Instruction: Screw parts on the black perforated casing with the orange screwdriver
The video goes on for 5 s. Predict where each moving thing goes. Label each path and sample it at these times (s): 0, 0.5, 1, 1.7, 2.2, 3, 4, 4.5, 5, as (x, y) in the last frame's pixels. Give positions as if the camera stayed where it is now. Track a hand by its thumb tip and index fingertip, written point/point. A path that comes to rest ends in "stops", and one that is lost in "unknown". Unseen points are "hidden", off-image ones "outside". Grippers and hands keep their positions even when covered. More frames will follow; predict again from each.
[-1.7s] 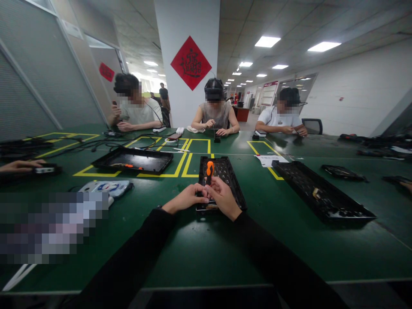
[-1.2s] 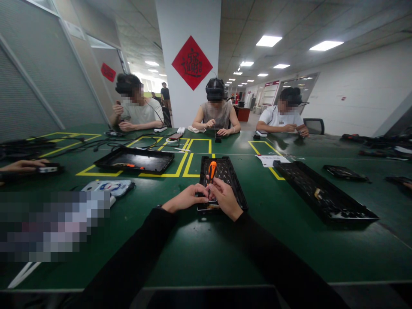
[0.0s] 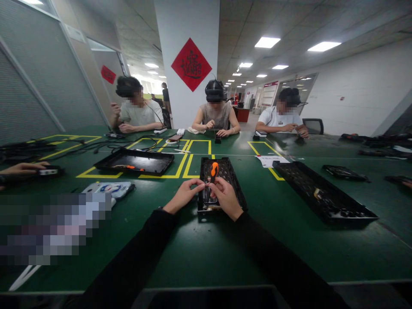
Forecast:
orange and black screwdriver: (213, 178) (212, 177) (213, 177) (214, 177) (217, 175) (226, 179) (234, 177) (229, 179) (228, 179)
left hand: (204, 187)/(205, 188) (202, 183)/(201, 177) (202, 182)/(199, 176) (202, 182)/(199, 177) (202, 182)/(199, 177) (201, 181)/(201, 178) (209, 184)/(211, 181) stops
right hand: (211, 185)/(209, 181) (212, 185)/(209, 180) (210, 184)/(207, 179) (211, 184)/(211, 177) (215, 181)/(212, 176) (226, 182)/(223, 178) (232, 173)/(232, 175) (226, 177)/(227, 179) (225, 178)/(226, 180)

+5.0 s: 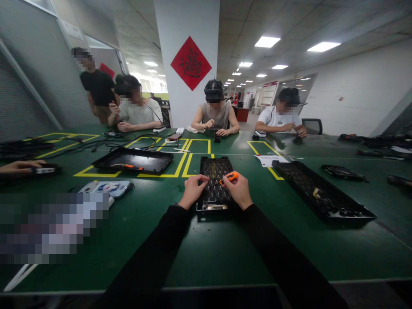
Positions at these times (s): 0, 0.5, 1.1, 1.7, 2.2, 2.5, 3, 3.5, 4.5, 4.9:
left hand: (207, 182)/(209, 180) (213, 190)/(211, 183) (210, 193)/(211, 187) (207, 188)/(212, 183) (206, 186)/(210, 184) (207, 190)/(211, 186) (209, 190)/(211, 188) (210, 187)/(211, 188) (211, 189)/(212, 188) (210, 191)/(213, 188)

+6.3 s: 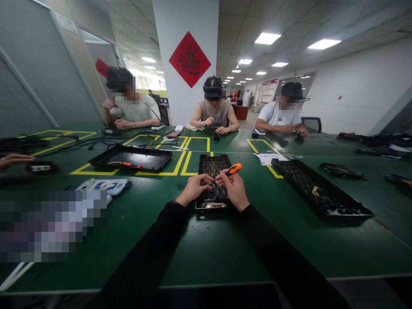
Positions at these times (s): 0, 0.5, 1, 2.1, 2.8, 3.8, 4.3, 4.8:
left hand: (211, 188)/(213, 181) (212, 187)/(214, 179) (210, 180)/(212, 182) (210, 181)/(211, 183) (211, 181)/(211, 183) (210, 181)/(211, 183) (203, 178)/(205, 177) (202, 178)/(203, 178)

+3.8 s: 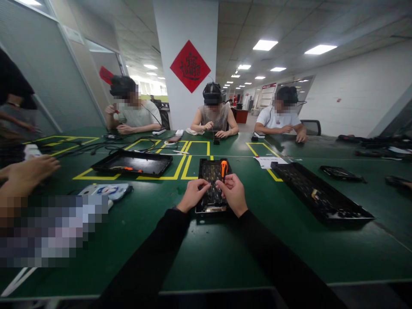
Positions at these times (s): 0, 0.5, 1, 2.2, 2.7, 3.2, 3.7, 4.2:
left hand: (210, 185)/(210, 187) (203, 181)/(204, 181) (202, 182)/(203, 182) (221, 205)/(220, 202) (221, 204)/(220, 202) (220, 203)/(220, 201) (222, 201)/(219, 200) (205, 180)/(205, 180)

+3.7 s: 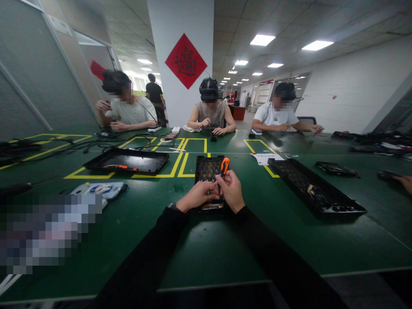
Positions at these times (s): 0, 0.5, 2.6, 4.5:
left hand: (220, 198)/(217, 197) (203, 177)/(203, 177) (196, 179)/(196, 168) (197, 180)/(195, 166)

